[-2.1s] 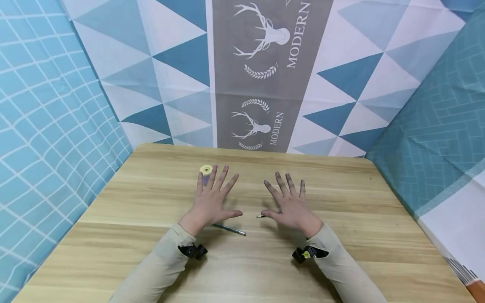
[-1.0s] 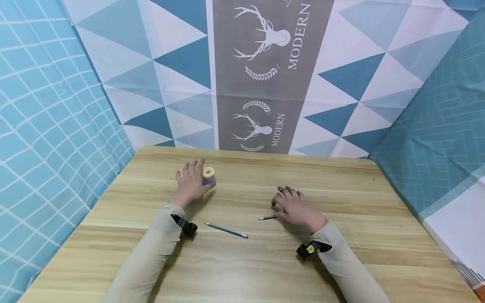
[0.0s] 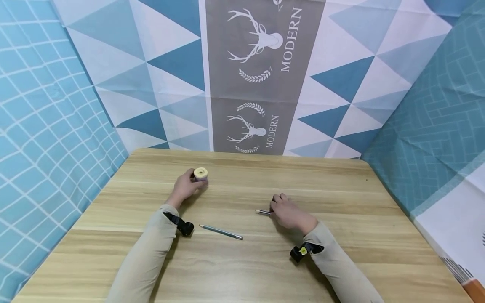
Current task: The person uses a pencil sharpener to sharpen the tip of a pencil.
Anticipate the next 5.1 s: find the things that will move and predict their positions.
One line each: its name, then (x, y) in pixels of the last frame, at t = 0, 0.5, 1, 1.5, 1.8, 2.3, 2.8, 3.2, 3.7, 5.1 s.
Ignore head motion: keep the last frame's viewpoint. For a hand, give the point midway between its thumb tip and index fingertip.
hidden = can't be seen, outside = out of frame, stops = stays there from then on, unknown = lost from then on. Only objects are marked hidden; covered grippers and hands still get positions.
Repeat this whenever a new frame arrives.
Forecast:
purple pencil sharpener with yellow lid: (201, 176) (216, 173) (227, 180) (235, 187) (236, 190) (236, 190) (234, 190) stops
black pencil: (267, 213) (271, 195) (264, 186) (260, 189) (257, 190) (251, 191) (247, 191) (247, 189) (256, 193) (246, 191)
left hand: (197, 177) (212, 176) (226, 183) (235, 190) (236, 192) (235, 194) stops
right hand: (268, 215) (271, 197) (264, 189) (254, 192) (249, 193) (246, 194) stops

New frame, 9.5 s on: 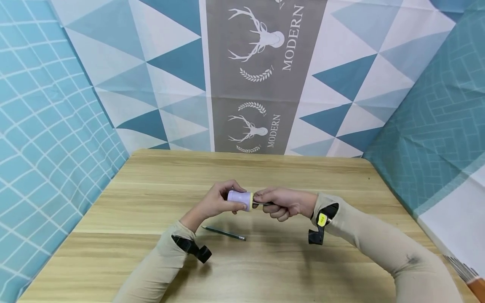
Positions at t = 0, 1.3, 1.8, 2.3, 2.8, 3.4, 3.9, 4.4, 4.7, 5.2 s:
black pencil: (262, 203) (252, 198) (254, 198) (259, 198) (253, 194) (251, 196) (254, 197) (263, 200) (262, 198) (252, 194)
left hand: (240, 202) (238, 199) (238, 198) (238, 197) (237, 193) (237, 195) (239, 199) (241, 201) (239, 198) (238, 195)

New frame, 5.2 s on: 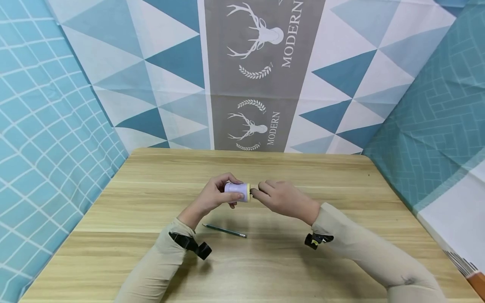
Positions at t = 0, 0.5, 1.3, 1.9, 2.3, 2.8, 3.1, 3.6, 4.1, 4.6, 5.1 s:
black pencil: (252, 192) (252, 193) (262, 198) (258, 193) (254, 194) (252, 198) (254, 195) (261, 198) (258, 194) (252, 195) (255, 197)

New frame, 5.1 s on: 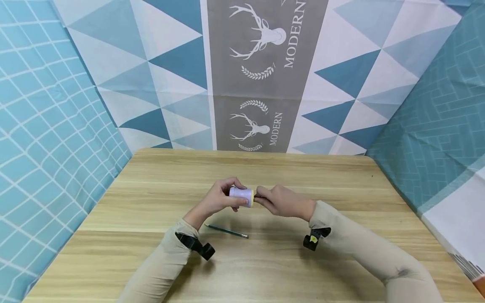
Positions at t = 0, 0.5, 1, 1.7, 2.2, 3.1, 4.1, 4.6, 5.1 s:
right hand: (253, 202) (254, 201) (255, 190) (254, 202) (257, 203) (255, 201) (253, 196) stops

